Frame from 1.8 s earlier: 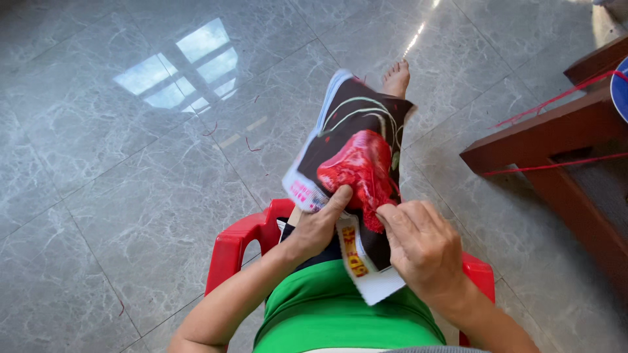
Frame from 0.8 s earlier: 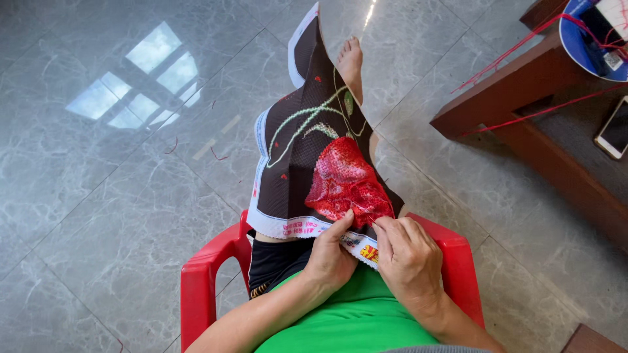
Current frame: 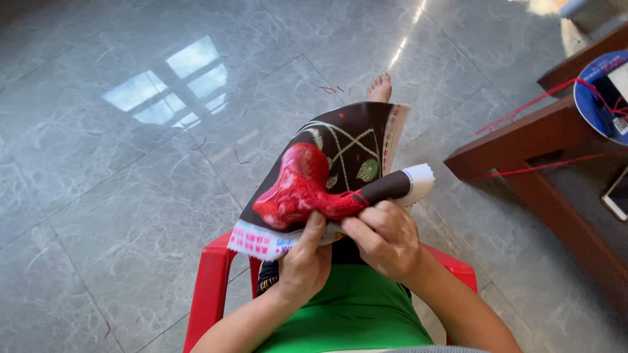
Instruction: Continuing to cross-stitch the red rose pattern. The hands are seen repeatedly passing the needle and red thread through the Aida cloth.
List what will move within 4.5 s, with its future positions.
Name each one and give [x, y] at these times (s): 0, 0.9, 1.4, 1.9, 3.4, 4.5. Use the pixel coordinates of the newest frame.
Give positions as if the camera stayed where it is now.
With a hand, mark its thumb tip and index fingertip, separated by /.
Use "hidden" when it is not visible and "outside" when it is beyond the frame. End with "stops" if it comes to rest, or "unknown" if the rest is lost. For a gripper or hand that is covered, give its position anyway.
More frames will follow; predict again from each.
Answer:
dark cross-stitch cloth with red rose: [324, 176] [342, 179] [339, 180] [340, 178] [327, 179] [326, 175]
needle with red thread: [351, 208] [383, 246] [381, 245] [384, 243] [374, 229] [329, 221]
left hand: [321, 215]/[322, 192] [370, 234]/[378, 234] [373, 234]/[378, 234] [374, 238]/[375, 229] [333, 235]/[331, 207] [313, 203]/[312, 210]
right hand: [356, 228]/[349, 223] [385, 250]/[391, 247] [386, 246]/[389, 247] [388, 245]/[390, 251] [382, 227]/[379, 237] [330, 220]/[330, 225]

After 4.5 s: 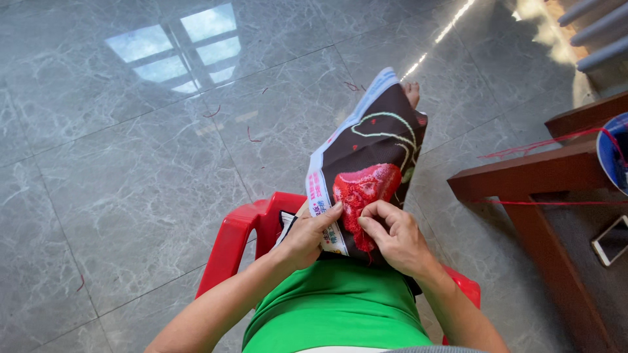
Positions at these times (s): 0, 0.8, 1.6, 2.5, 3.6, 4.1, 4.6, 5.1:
needle with red thread: [360, 217] [351, 205] [358, 192] [421, 137] [407, 239] [377, 243] stops
left hand: [348, 196]/[342, 203] [345, 224]/[340, 213] [349, 226]/[342, 216] [339, 234]/[338, 217] [357, 236]/[355, 216] [361, 240]/[359, 220] stops
right hand: [362, 216]/[360, 221] [355, 198]/[352, 204] [361, 179]/[358, 186] [457, 105]/[460, 110] [429, 233]/[428, 228] [381, 257]/[378, 242] stops

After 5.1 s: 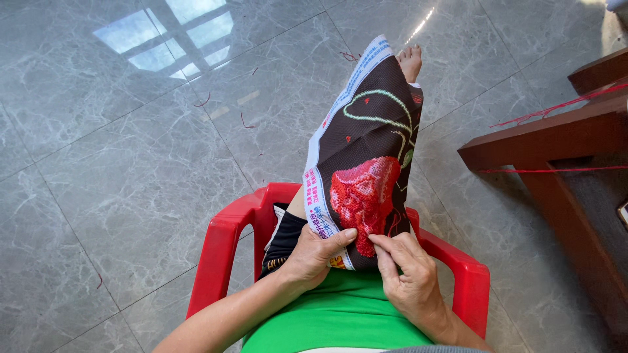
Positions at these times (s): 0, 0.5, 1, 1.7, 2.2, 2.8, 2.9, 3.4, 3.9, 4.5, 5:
needle with red thread: [370, 234] [370, 235] [369, 232] [379, 232] [382, 234] [381, 246] stops
left hand: [354, 234]/[354, 212] [356, 234]/[355, 212] [356, 232]/[356, 212] [367, 238]/[363, 215] [371, 240]/[366, 216] [370, 243]/[366, 221] [369, 243]/[365, 221] [370, 243]/[367, 220] [371, 244]/[365, 220] [369, 244]/[369, 226] [368, 244]/[369, 224]
right hand: [379, 248]/[372, 235] [380, 247]/[372, 235] [376, 240]/[372, 235] [387, 241]/[383, 231] [392, 240]/[387, 232] [389, 254]/[384, 248] [389, 253]/[384, 247] [387, 252]/[383, 247] [383, 249]/[383, 248] [393, 253]/[386, 245] [395, 253]/[386, 244]

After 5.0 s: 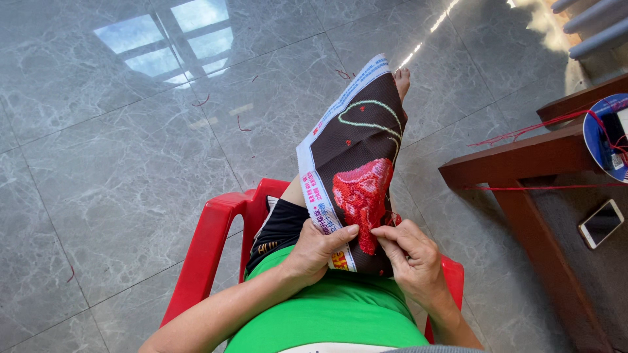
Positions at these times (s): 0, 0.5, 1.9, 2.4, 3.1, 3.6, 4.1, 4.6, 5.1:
needle with red thread: [370, 230] [370, 230] [366, 232] [369, 232] [352, 220] [357, 153] [389, 99] [407, 153] [367, 221]
left hand: [357, 230]/[358, 214] [358, 230]/[357, 215] [358, 231]/[356, 217] [358, 229]/[357, 215] [360, 235]/[354, 224] [353, 228]/[345, 217] [331, 202]/[337, 192] [347, 219]/[346, 204] [354, 226]/[352, 213]
right hand: [381, 239]/[373, 231] [376, 237]/[372, 230] [370, 236]/[369, 233] [373, 239]/[371, 235] [357, 221]/[360, 221] [356, 144]/[353, 153] [420, 43]/[419, 43] [430, 154]/[429, 150] [372, 235]/[369, 221]

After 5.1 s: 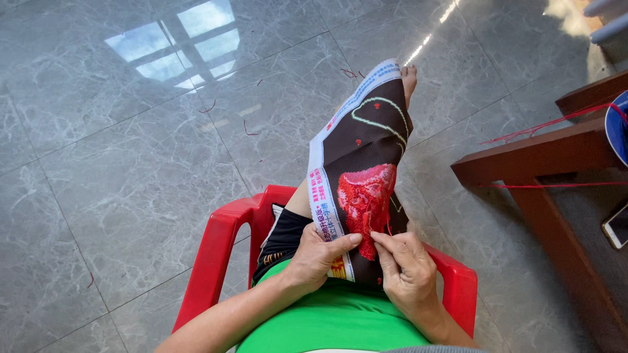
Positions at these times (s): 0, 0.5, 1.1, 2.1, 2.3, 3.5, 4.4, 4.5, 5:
needle with red thread: [372, 232] [371, 234] [387, 236] [389, 237] [388, 237] [385, 238] [363, 219] [361, 222] [362, 203]
left hand: [360, 238]/[358, 223] [361, 239]/[360, 226] [374, 224]/[375, 211] [384, 241]/[378, 221] [375, 229]/[375, 219] [375, 232]/[374, 220] [361, 232]/[355, 221] [359, 232]/[354, 222] [357, 224]/[352, 213]
right hand: [378, 247]/[374, 233] [379, 249]/[374, 235] [394, 250]/[391, 237] [392, 245]/[391, 239] [391, 246]/[390, 239] [387, 246]/[386, 241] [363, 221]/[366, 217] [363, 223]/[365, 221] [366, 195]/[363, 200]

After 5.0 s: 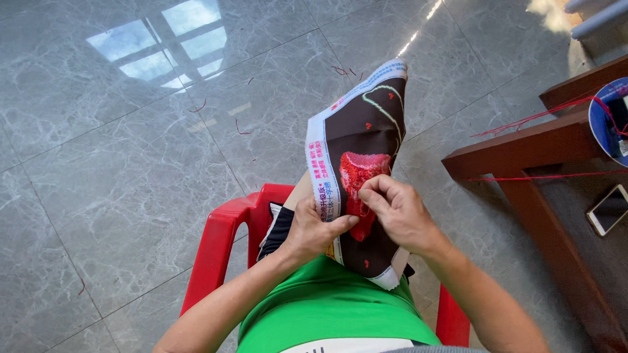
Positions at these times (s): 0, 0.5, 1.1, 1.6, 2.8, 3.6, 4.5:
needle with red thread: [360, 198] [351, 208] [363, 150] [403, 122] hidden hidden hidden
left hand: [355, 220]/[349, 208] [358, 221]/[354, 206] [348, 203]/[343, 197] [347, 211]/[343, 204] [337, 140]/[336, 139] [326, 193]/[318, 186] [354, 208]/[336, 186]
right hand: [364, 190]/[361, 196] [353, 206]/[357, 210] [367, 110]/[369, 116] [439, 60]/[441, 65] [327, 225]/[352, 168] [350, 221]/[349, 195] [342, 191]/[357, 140]

